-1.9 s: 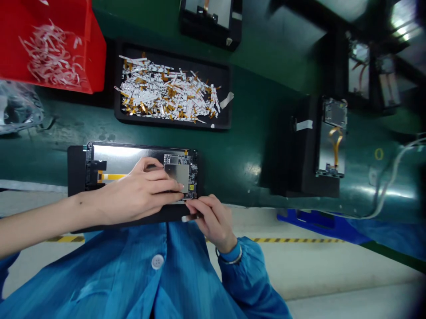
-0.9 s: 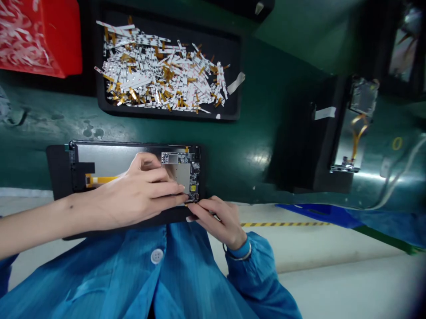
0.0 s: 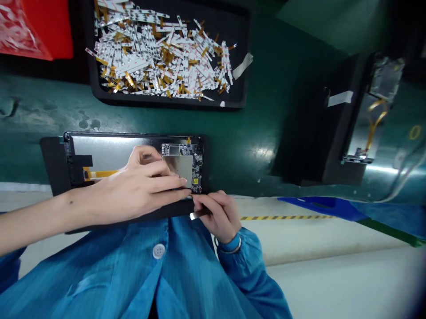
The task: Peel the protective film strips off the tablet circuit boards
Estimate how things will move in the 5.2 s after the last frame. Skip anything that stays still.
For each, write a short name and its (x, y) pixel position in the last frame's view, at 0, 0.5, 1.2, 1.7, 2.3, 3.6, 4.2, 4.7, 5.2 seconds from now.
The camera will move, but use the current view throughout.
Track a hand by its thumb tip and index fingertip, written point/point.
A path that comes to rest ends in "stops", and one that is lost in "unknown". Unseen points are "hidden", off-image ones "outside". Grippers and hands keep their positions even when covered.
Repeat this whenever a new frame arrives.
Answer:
metal tweezers: (197, 214) (197, 215) (201, 218) (198, 215) (194, 211) (200, 208) (197, 205) (200, 203) (203, 203)
left hand: (179, 198)/(191, 193) (177, 199)/(190, 193) (190, 190)/(187, 186) (189, 181)/(192, 188) (180, 183)/(187, 190) (175, 189)/(188, 191) stops
right hand: (197, 198)/(192, 194) (194, 207)/(191, 200) (199, 204)/(193, 203) (195, 205)/(190, 201) (195, 207)/(191, 200) (194, 198)/(189, 196) (195, 202)/(186, 198) (195, 200)/(187, 196) (195, 196)/(190, 196)

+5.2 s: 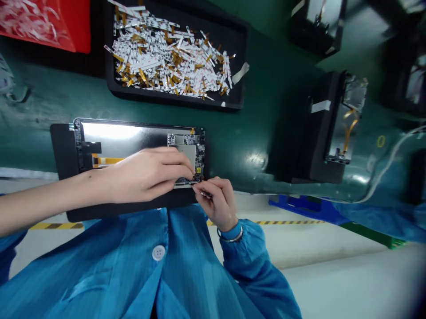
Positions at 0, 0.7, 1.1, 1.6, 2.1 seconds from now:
metal tweezers: (206, 194) (203, 193) (206, 191) (208, 191) (263, 188)
left hand: (180, 179)/(193, 182) (180, 177)/(193, 181) (180, 178)/(193, 182) (179, 182)/(192, 187) (178, 188)/(187, 187)
right hand: (197, 188)/(194, 186) (197, 190)/(189, 187) (196, 187)/(192, 187) (197, 185)/(195, 186) (245, 182)/(255, 184)

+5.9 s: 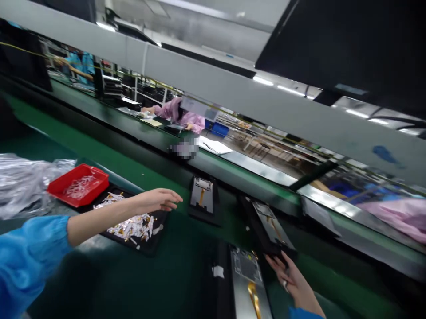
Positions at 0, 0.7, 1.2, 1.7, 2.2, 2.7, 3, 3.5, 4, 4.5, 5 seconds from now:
open tablet on black foam pad with tape patch: hidden hidden (220, 239) (109, 265) (36, 282) stops
metal tweezers: hidden hidden hidden hidden hidden (125, 210) (116, 226) (114, 218) (107, 260) (115, 246) (123, 232)
white and amber flex strip: hidden hidden hidden hidden hidden (111, 211) (106, 219) (101, 213) (92, 251) (90, 249) (94, 253)
left hand: (181, 197)/(180, 200) (121, 229)/(123, 234) (164, 218)/(178, 218) unknown

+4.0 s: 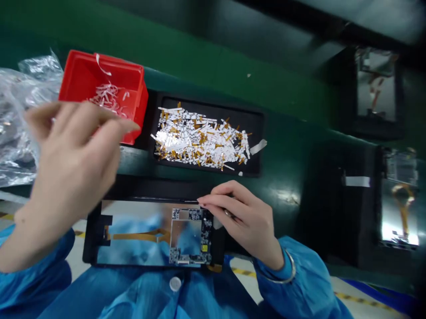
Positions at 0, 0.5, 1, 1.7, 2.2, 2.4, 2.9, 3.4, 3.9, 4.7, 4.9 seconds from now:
metal tweezers: (230, 214) (245, 203) (267, 189) (239, 180) (236, 179) (238, 178) stops
left hand: (161, 173)/(166, 158) (169, 210)/(183, 209) (180, 224)/(200, 218) (181, 230)/(197, 220) (177, 228)/(197, 215) (176, 227)/(195, 219) (176, 234)/(196, 220) (176, 231)/(197, 217) (172, 233)/(193, 217) (201, 214)/(199, 216) (195, 212)/(196, 210)
right hand: (208, 201)/(198, 204) (205, 205)/(196, 206) (266, 179)/(242, 198) (210, 198)/(224, 190) (207, 193)/(230, 184) (210, 190)/(227, 184) (211, 190)/(227, 184) (209, 194)/(228, 186) (208, 194)/(227, 187) (207, 195)/(225, 184) (208, 195)/(224, 184)

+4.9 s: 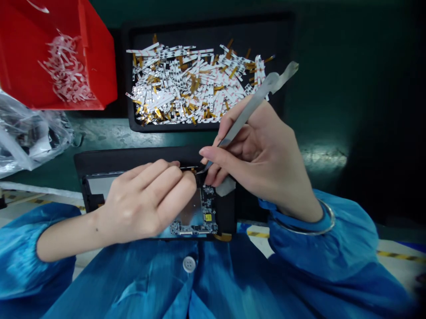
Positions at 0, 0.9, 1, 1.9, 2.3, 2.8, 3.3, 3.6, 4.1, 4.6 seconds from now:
metal tweezers: (241, 121) (239, 121) (237, 122) (316, 122) (303, 99) (327, 70) (302, 84) (288, 89) (256, 117) (270, 262)
left hand: (187, 181)/(188, 178) (172, 194)/(188, 179) (170, 196)/(190, 180) (191, 108)/(186, 97) (183, 89)/(181, 99) (161, 62)/(168, 77) (138, 61)/(144, 82) (143, 74)/(147, 89) (158, 95)/(157, 106) (182, 188)/(188, 189)
right hand: (194, 155)/(218, 136) (194, 155)/(222, 135) (195, 152)/(220, 136) (339, 61)/(298, 131) (291, 62)/(258, 133) (300, 69)/(280, 75) (283, 81)/(268, 88) (265, 87)/(254, 95) (228, 116)/(222, 122) (237, 248)/(243, 244)

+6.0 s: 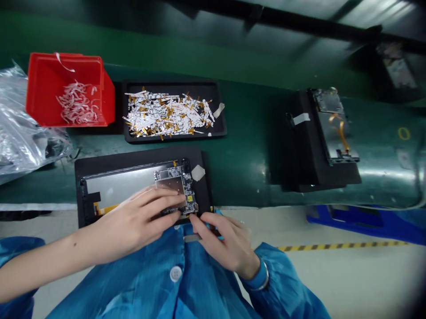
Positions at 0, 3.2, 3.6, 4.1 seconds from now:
open tablet on black foam pad with tape patch: (140, 195) (214, 131) (236, 127) (298, 115)
metal tweezers: (198, 237) (302, 161) (360, 156) outside
white and amber flex strip: (175, 163) (258, 28) (261, 32) (265, 39)
left hand: (171, 224)/(182, 215) (171, 81)/(146, 98) unknown
right hand: (201, 223)/(191, 218) (334, 112)/(295, 122) unknown

